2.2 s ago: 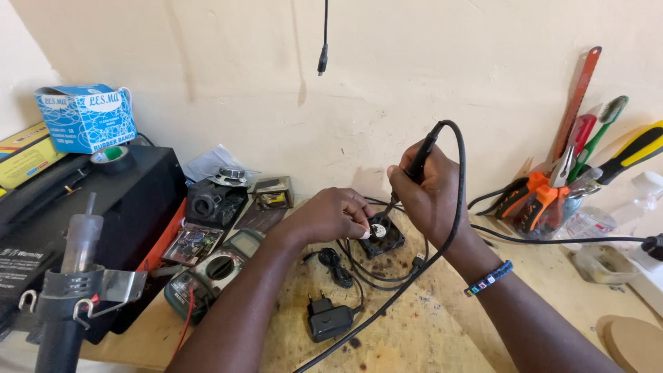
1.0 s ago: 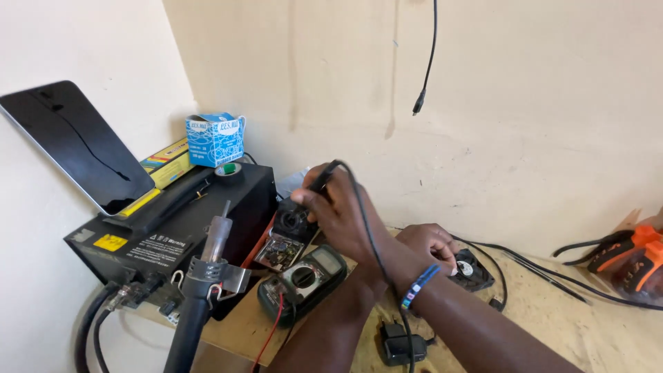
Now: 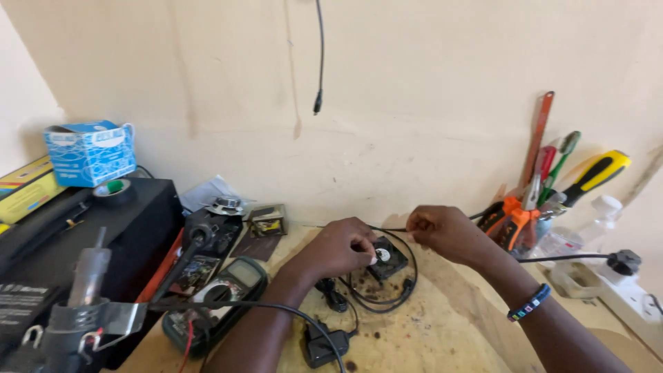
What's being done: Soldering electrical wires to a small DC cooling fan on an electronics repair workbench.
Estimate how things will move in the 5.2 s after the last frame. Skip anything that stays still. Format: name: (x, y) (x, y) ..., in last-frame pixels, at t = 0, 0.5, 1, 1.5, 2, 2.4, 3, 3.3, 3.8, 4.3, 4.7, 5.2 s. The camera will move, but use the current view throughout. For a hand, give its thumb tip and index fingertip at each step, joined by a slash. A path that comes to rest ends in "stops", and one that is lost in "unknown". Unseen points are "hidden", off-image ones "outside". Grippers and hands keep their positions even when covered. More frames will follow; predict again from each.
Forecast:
thin black USB cable with stripped white wires: (385, 308) (378, 308) (395, 284) (422, 275) (415, 266) (410, 260) (344, 273) (344, 261) (350, 220) (349, 208) (374, 175) (366, 188)
left hand: (375, 259)/(376, 259) (374, 256)/(373, 261) (358, 226)/(358, 223) (340, 234)/(352, 231) (354, 232)/(362, 225) (341, 227)/(356, 220) (337, 216)/(347, 213) (336, 216)/(342, 212) (335, 212)/(336, 210) (326, 212)/(337, 204) (350, 187)/(357, 168) (353, 194)/(353, 171)
right hand: (415, 237)/(409, 232) (405, 302)/(394, 302) (419, 261)/(413, 257) (441, 213)/(435, 208) (433, 217)/(428, 211) (420, 228)/(414, 224) (376, 262)/(378, 256) (368, 275)/(369, 275) (379, 277)/(373, 270) (387, 278)/(373, 253) (386, 262)/(387, 239) (414, 222)/(399, 230)

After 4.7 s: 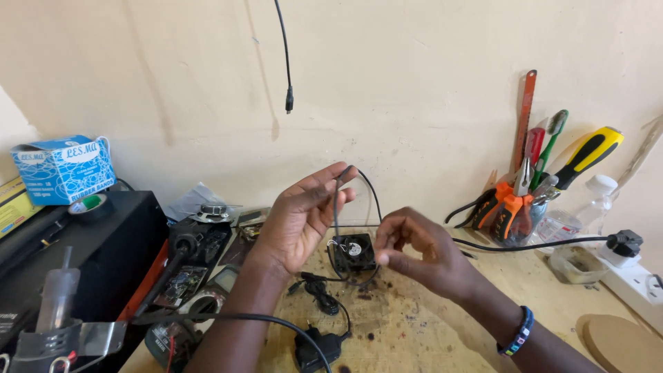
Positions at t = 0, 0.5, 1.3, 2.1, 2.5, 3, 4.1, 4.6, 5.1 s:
small black DC cooling fan: (353, 252) (353, 252) (393, 260) (393, 260) (390, 262) (389, 264) (392, 264) stops
thin black USB cable with stripped white wires: (357, 172) (352, 186) (479, 299) (493, 249) (497, 252) (474, 255) (465, 250) stops
left hand: (334, 186)/(342, 166) (338, 193)/(338, 170) (381, 254)/(375, 258) (385, 275)/(379, 230) (381, 279)/(377, 233) (383, 283)/(378, 236) (381, 285)/(381, 235) (382, 284)/(381, 235) (379, 285)/(387, 236)
right hand: (375, 262)/(375, 238) (403, 218)/(388, 227) (612, 223)/(606, 217) outside outside outside outside outside unknown

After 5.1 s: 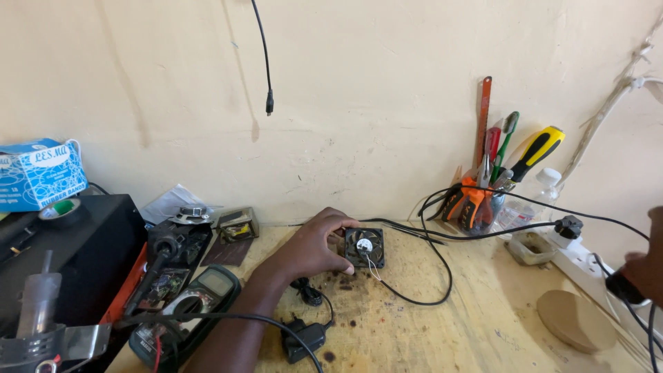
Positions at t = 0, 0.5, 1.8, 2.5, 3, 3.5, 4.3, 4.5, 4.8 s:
thin black USB cable with stripped white wires: (426, 232) (423, 229) (423, 228) (424, 229) (425, 229) (422, 212) (425, 222) stops
left hand: (353, 270)/(360, 225) (354, 268)/(359, 225) (355, 271)/(360, 228) (358, 256)/(348, 245) (369, 254)/(368, 263) (354, 246)/(349, 250) (351, 242)/(344, 241) (352, 240)/(340, 238) (350, 236)/(342, 235)

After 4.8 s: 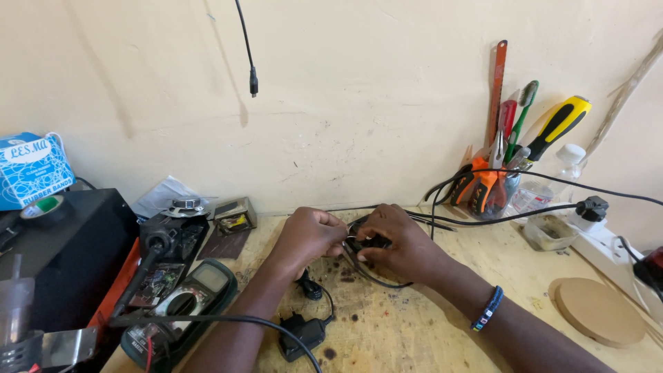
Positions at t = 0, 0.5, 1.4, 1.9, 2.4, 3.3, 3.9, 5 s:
thin black USB cable with stripped white wires: (433, 212) (433, 212) (438, 200) stops
left hand: (349, 229)/(341, 227) (353, 228)/(349, 228) (357, 232)/(361, 245) (358, 232)/(361, 229) (359, 228)/(363, 235) (361, 227)/(365, 233) (364, 227)/(363, 241) (357, 226)/(361, 228)
right hand: (358, 256)/(358, 241) (362, 244)/(360, 234) (386, 229)/(381, 223) (385, 228)/(380, 223) (388, 226)/(383, 221) (388, 224)/(383, 219) (389, 221)/(383, 219) (379, 224)/(380, 222)

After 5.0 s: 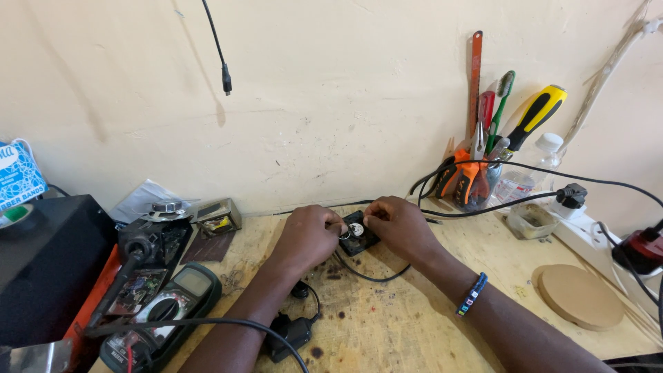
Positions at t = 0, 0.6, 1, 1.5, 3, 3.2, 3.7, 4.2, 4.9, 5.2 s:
black soldering iron: (121, 280) (121, 280) (121, 280) (121, 280) (121, 280) (121, 280) (121, 280) (121, 280) (93, 292) (215, 173)
small black DC cooling fan: (357, 232) (356, 231) (344, 237) stops
thin black USB cable with stripped white wires: (420, 197) (419, 193) (418, 215) (418, 210) (388, 279) (382, 283) (391, 275) (376, 280) (403, 244) (407, 242)
left hand: (341, 223)/(346, 225) (341, 221)/(344, 233) (330, 222)/(334, 218) (331, 217)/(334, 225) (328, 224)/(331, 224) (331, 231)/(333, 229) (328, 227)/(334, 225) (337, 226)/(337, 224) (328, 234)/(332, 233) (336, 236)/(326, 240)
right hand: (364, 220)/(365, 218) (365, 220)/(367, 216) (560, 176)/(569, 155) (641, 224)/(640, 225) (399, 240)/(386, 237) (372, 245)/(375, 242) (377, 224)/(377, 224) (268, 221)/(263, 219) (104, 288)/(92, 276) (197, 182)/(192, 200)

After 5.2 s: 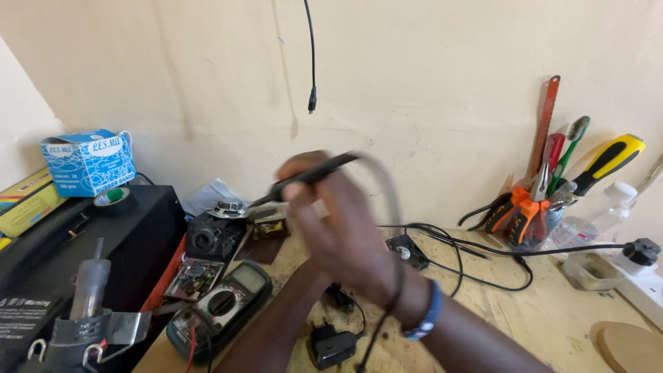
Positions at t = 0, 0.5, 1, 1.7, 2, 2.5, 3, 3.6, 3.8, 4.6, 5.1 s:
black soldering iron: (300, 180) (484, 208) (460, 218) (454, 223) (455, 230) (449, 235) (449, 238) (448, 239) stops
thin black USB cable with stripped white wires: (460, 269) (466, 275) (461, 284) (455, 293) (454, 297) (452, 299) (452, 301) (450, 301) stops
left hand: (388, 253)/(378, 255) (396, 260)/(395, 260) (378, 259)/(376, 255) stops
right hand: (288, 187)/(281, 202) (493, 200)/(484, 198) (465, 215)/(460, 211) (447, 227)/(455, 217) (448, 231)/(453, 223) (443, 236)/(451, 228) (441, 238)/(448, 232) (437, 240)/(442, 234) (434, 241)/(439, 236) stops

